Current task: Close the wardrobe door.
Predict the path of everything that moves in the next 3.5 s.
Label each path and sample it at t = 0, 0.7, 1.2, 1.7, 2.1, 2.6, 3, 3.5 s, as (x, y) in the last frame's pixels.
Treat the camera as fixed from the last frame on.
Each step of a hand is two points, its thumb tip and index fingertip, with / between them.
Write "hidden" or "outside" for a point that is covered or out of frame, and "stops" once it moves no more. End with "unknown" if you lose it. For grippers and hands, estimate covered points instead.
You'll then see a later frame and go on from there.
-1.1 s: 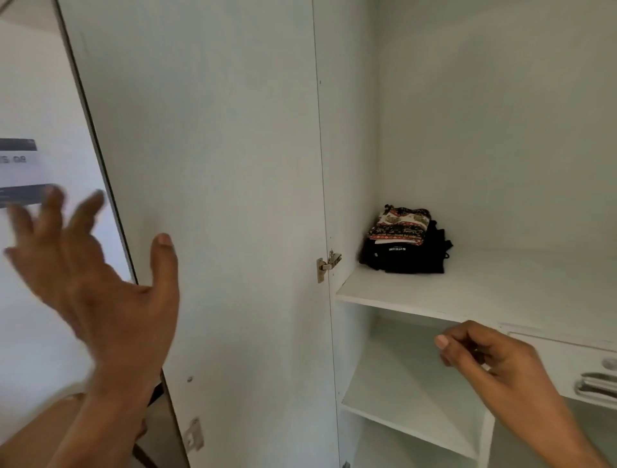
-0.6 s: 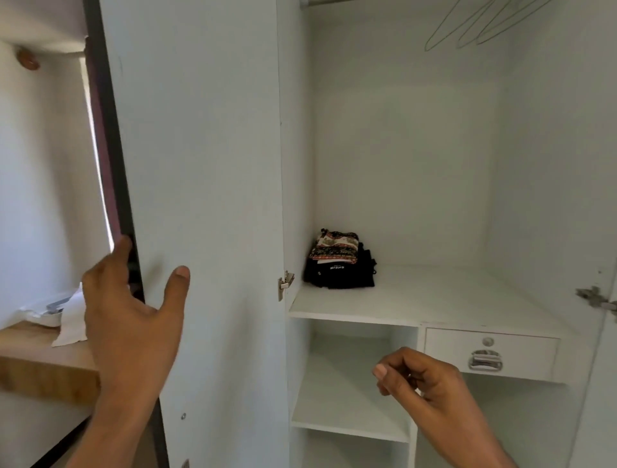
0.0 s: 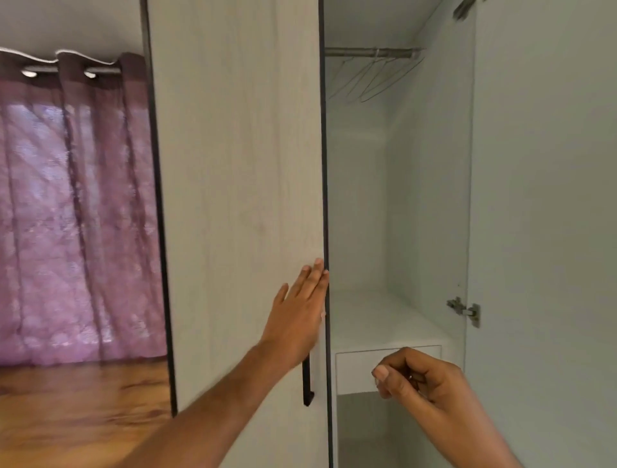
pale wood-grain wardrobe door: (244, 232) (249, 211) (239, 231) stops
pale wood-grain wardrobe door with lock: (547, 241) (547, 241) (547, 241) (613, 221) (491, 228) (407, 231) stops
left hand: (319, 303)/(323, 265) (319, 284)/(330, 253) (387, 277)/(387, 245) (374, 287)/(372, 248) (325, 297)/(323, 257) (287, 300)/(284, 261) (277, 297)/(275, 262) (275, 314)/(276, 271)
right hand: (385, 376)/(381, 380) (470, 399)/(461, 402) outside outside (494, 319)/(511, 294) (328, 314)/(357, 263) (316, 309)/(341, 259) (316, 309)/(339, 260)

